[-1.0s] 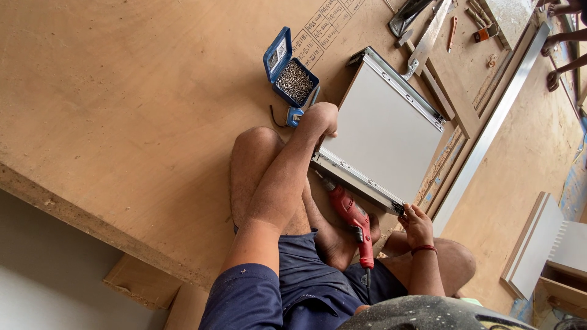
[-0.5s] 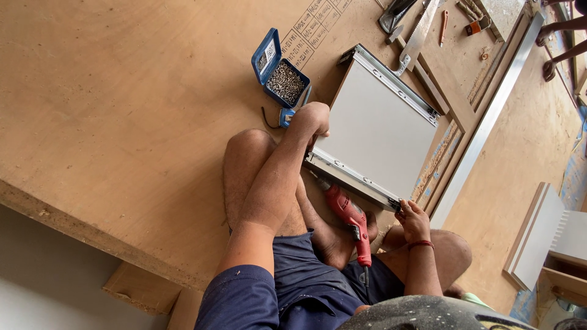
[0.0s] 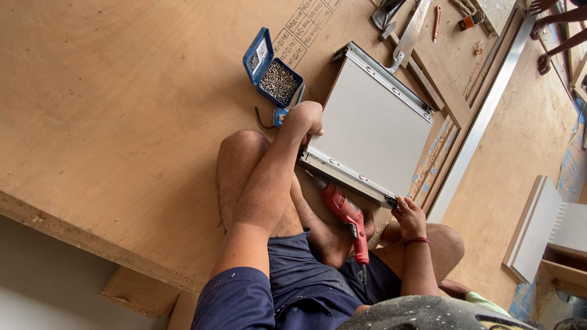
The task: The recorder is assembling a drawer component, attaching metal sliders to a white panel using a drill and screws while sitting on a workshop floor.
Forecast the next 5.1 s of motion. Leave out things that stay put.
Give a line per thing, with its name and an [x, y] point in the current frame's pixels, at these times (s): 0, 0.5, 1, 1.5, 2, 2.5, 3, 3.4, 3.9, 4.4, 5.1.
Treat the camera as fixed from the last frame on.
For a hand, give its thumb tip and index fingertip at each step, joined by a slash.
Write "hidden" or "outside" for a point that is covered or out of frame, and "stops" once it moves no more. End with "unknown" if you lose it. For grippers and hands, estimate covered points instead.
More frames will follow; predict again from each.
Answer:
white drawer panel with metal sliders: [369, 126] [370, 125] [373, 125] [372, 120] [373, 115] [374, 108] stops
left hand: [320, 134]/[309, 136] [321, 132]/[309, 135] [322, 128]/[312, 127] [320, 120]/[310, 117] [332, 102]/[311, 89] [325, 93]/[296, 83] [328, 90]/[300, 81] [319, 84]/[288, 84] [323, 85]/[293, 83] stops
right hand: [400, 197]/[397, 195] [398, 197]/[396, 194] [397, 193]/[395, 188] [395, 185]/[394, 181] [396, 180]/[396, 178] [393, 179]/[391, 178] [386, 179]/[382, 179] [391, 178]/[388, 175] [398, 180]/[400, 177] stops

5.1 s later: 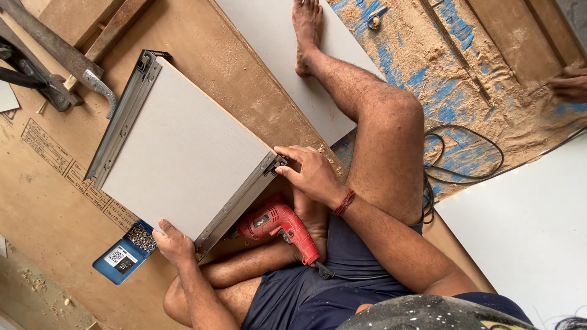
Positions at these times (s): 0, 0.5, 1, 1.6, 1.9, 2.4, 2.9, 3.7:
right hand: [278, 171]/[276, 149] [281, 169]/[278, 151] [283, 167]/[278, 152] [279, 173]/[278, 152] [279, 174]/[279, 163] [279, 173]/[276, 162] [279, 174]/[279, 153] [285, 173]/[284, 145]

